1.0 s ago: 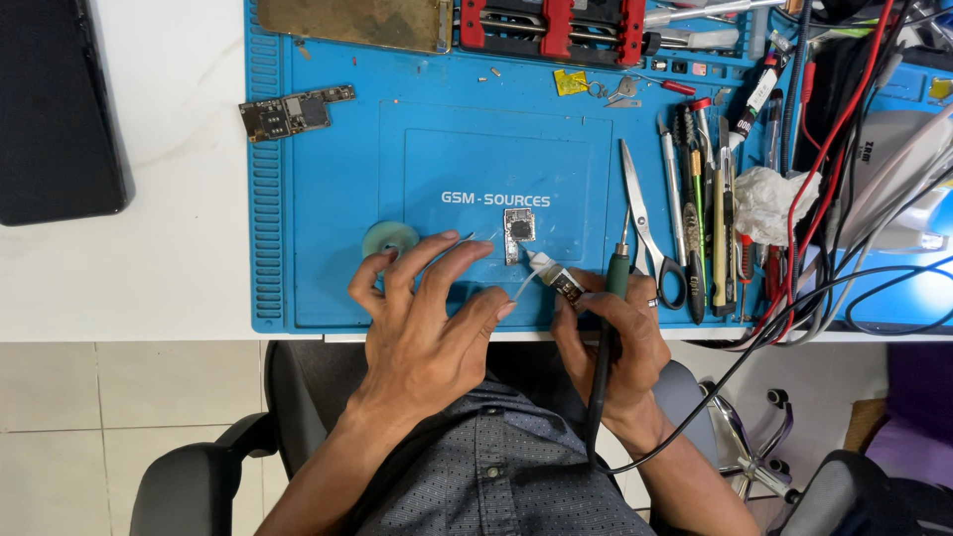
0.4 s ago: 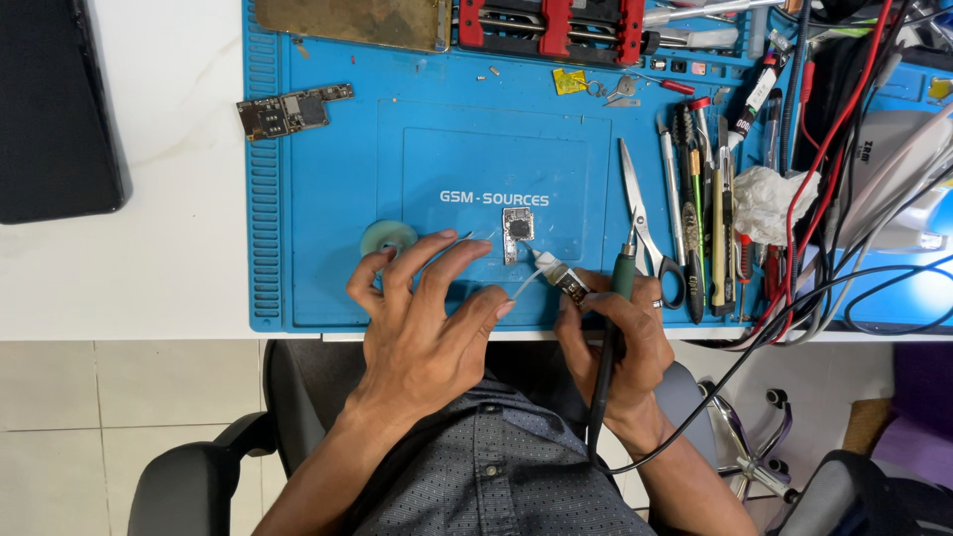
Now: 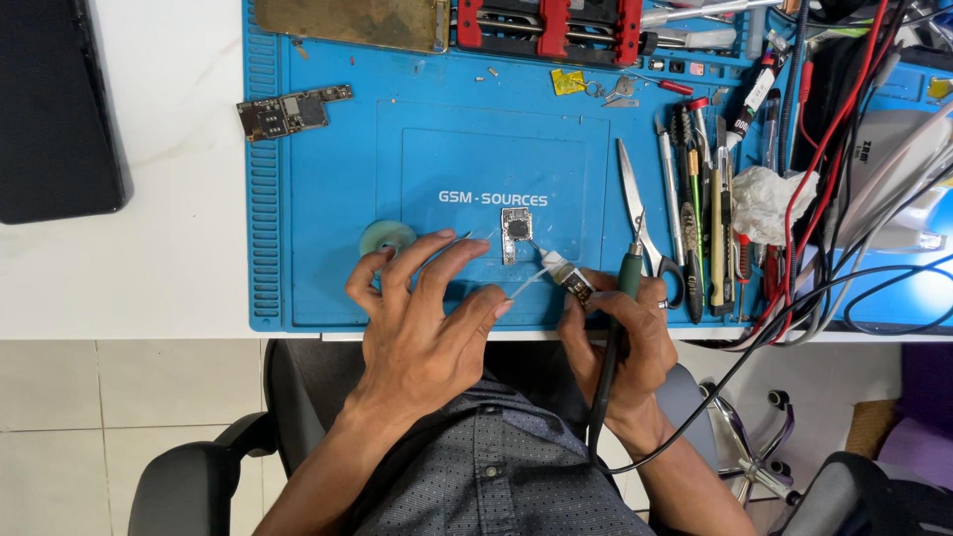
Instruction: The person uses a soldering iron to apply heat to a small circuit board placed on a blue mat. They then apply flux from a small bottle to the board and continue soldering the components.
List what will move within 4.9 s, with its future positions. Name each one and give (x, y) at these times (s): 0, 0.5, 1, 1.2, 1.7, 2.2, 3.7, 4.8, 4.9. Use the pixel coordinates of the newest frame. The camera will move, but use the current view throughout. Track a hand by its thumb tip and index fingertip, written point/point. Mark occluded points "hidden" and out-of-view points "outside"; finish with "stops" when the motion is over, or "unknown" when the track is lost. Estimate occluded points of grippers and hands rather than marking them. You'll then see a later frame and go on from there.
green-handled soldering iron: (618, 328) (605, 326) (606, 327) (607, 327) (608, 331) (609, 334) (658, 416) (467, 118) (461, 121)
small flux bottle with tethered cap: (569, 277) (554, 277) (557, 282) (557, 284) (558, 286) (558, 289) (578, 368) (416, 85) (409, 85)
left hand: (498, 289)/(496, 306) (494, 290)/(494, 306) (491, 291)/(494, 305) (496, 291)/(493, 305) (495, 289)/(493, 305) (496, 291)/(490, 307) (495, 327)/(506, 327) (407, 262)/(379, 220) (404, 269)/(374, 229)
right hand: (571, 303)/(598, 300) (558, 303)/(584, 298) (561, 306)/(586, 305) (560, 309)/(585, 307) (562, 310)/(587, 309) (564, 312)/(588, 314) (587, 398)/(636, 394) (408, 114)/(421, 43) (406, 116)/(419, 48)

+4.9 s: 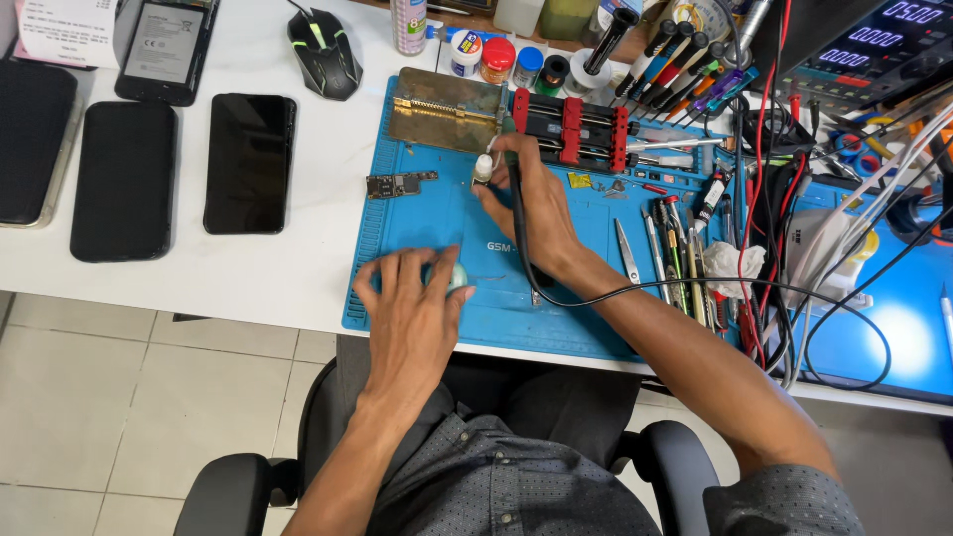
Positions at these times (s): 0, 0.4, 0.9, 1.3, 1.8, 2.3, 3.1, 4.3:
green-handled soldering iron: (515, 191) (526, 195) (609, 304) (575, 282) (626, 343) (624, 353) (596, 333) (584, 335)
green solder wire spool: (448, 277) (438, 293) (492, 344) (501, 368) hidden hidden (517, 316) (518, 319)
small circuit board with square chip: (536, 295) (536, 295) (536, 295) (540, 278) (541, 265) stops
left hand: (467, 286)/(452, 254) (463, 291)/(452, 286) (503, 319)/(520, 312) (535, 342)/(543, 329) (537, 349)/(538, 342) (555, 355)/(552, 350) (537, 274)/(539, 288) (535, 274)/(538, 287)
right hand: (480, 188)/(496, 147) (483, 186)/(514, 140) (570, 310)/(577, 272) (539, 301)/(549, 262) (574, 343)/(593, 313) (574, 348)/(596, 329) (577, 329)/(587, 309) (565, 328)/(573, 307)

